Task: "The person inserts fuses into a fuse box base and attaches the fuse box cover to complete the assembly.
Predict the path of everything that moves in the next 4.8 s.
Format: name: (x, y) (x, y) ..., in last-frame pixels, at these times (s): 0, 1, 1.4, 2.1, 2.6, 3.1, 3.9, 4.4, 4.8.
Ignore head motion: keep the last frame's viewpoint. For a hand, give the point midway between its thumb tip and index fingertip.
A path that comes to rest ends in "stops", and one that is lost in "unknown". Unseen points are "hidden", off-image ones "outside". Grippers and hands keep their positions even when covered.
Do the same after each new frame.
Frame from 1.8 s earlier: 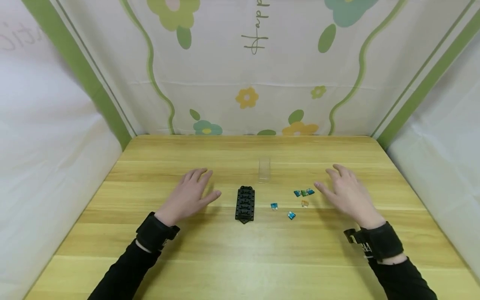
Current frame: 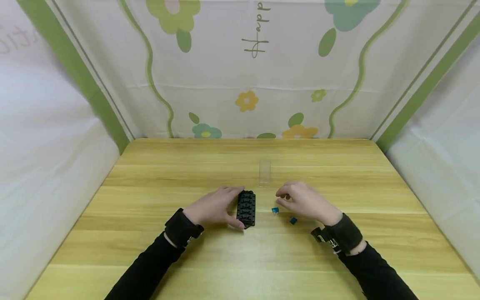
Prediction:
small blue blade fuse: (275, 210) (275, 210) (274, 210) (274, 210) (274, 211) (276, 205) (273, 197) (269, 192) (265, 188)
right hand: (276, 201) (274, 211) (273, 213) (273, 214) (274, 214) (275, 209) (271, 199) (267, 193) (263, 190)

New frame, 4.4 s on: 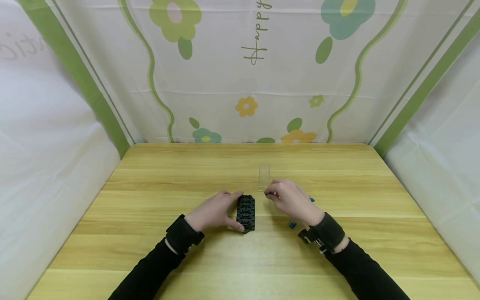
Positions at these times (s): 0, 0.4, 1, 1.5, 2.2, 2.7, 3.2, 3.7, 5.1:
small blue blade fuse: (268, 196) (264, 192) (253, 193) (247, 196) stops
right hand: (266, 197) (263, 194) (252, 194) (245, 196) stops

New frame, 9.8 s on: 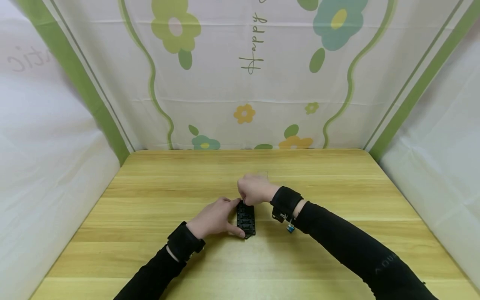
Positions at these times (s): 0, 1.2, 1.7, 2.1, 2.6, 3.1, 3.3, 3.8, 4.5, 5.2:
right hand: (248, 197) (246, 203) (246, 203) (247, 202) (246, 200) (245, 203) (246, 201) (259, 195) (280, 196) (294, 214)

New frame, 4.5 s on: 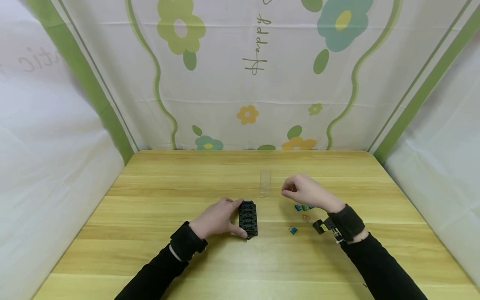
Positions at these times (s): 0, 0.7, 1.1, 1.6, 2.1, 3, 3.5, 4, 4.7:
right hand: (282, 196) (296, 215) (296, 223) (298, 232) (299, 233) (294, 234) (293, 233) (291, 233) (289, 232)

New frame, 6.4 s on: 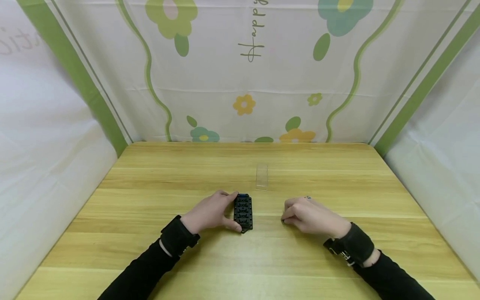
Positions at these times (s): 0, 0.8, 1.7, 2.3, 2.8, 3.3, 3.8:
small blue blade fuse: (283, 221) (285, 214) (284, 205) (281, 203) (275, 204) (263, 204) (258, 198)
right hand: (284, 224) (286, 217) (283, 207) (281, 206) (275, 206) (263, 206) (258, 200)

